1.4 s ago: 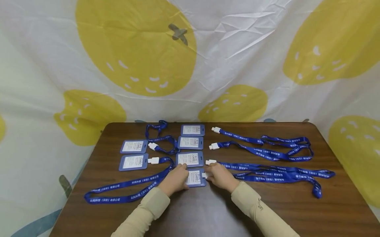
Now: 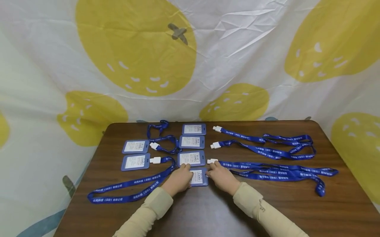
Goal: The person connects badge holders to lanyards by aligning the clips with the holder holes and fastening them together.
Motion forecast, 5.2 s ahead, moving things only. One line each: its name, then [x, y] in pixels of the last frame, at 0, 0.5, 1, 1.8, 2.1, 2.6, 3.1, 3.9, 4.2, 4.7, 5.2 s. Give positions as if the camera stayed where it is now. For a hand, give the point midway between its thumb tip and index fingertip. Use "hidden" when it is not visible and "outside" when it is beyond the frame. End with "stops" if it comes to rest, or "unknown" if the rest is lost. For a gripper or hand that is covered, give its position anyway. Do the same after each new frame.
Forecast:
left hand: [187, 178] [187, 178] [188, 178] [188, 177] [188, 176] [187, 178] [188, 177] [182, 176] [182, 173] [182, 172] [179, 169]

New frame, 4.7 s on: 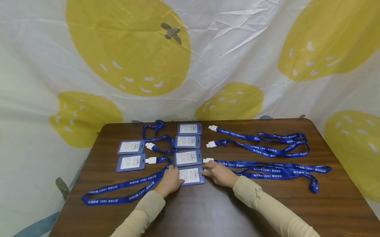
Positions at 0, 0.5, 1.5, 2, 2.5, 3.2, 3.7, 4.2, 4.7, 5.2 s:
left hand: [178, 172] [175, 169] [181, 178] stops
right hand: [199, 170] [201, 167] [202, 170] [201, 169] [190, 177] [212, 170] [213, 173] [211, 165] [208, 169] [206, 171]

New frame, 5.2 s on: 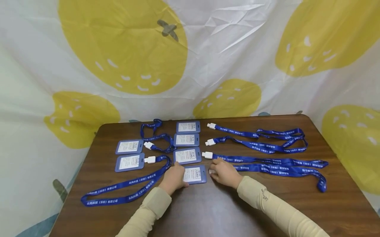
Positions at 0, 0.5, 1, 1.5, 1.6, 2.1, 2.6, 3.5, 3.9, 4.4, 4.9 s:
left hand: [183, 177] [183, 177] [183, 177] [183, 177] [183, 177] [183, 177] [183, 175] [184, 173] [184, 173] [184, 173] [182, 169]
right hand: [206, 169] [205, 169] [205, 171] [203, 170] [203, 170] [202, 169] [201, 167] [204, 167] [203, 167] [203, 167] [204, 158]

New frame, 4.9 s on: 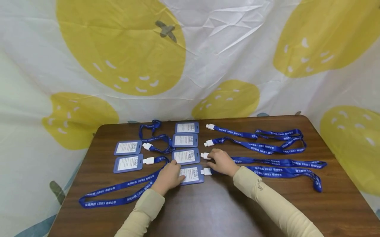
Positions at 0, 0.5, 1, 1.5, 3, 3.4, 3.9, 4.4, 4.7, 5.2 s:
left hand: [180, 170] [182, 155] [183, 157] [185, 157] stops
right hand: [203, 158] [203, 153] [204, 154] [206, 153] [200, 153] [199, 153] [198, 154] [197, 154] [197, 153] [204, 152]

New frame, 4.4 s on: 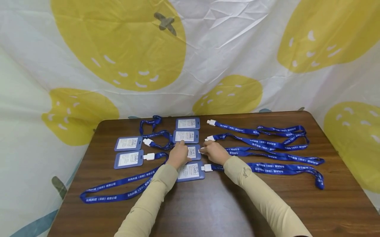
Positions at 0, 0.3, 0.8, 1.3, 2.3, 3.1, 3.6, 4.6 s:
left hand: [186, 156] [186, 156] [186, 157] [185, 155] [183, 133] [186, 134] [187, 137] [188, 138]
right hand: [198, 150] [198, 150] [205, 148] [214, 148] [207, 139] [203, 137] stops

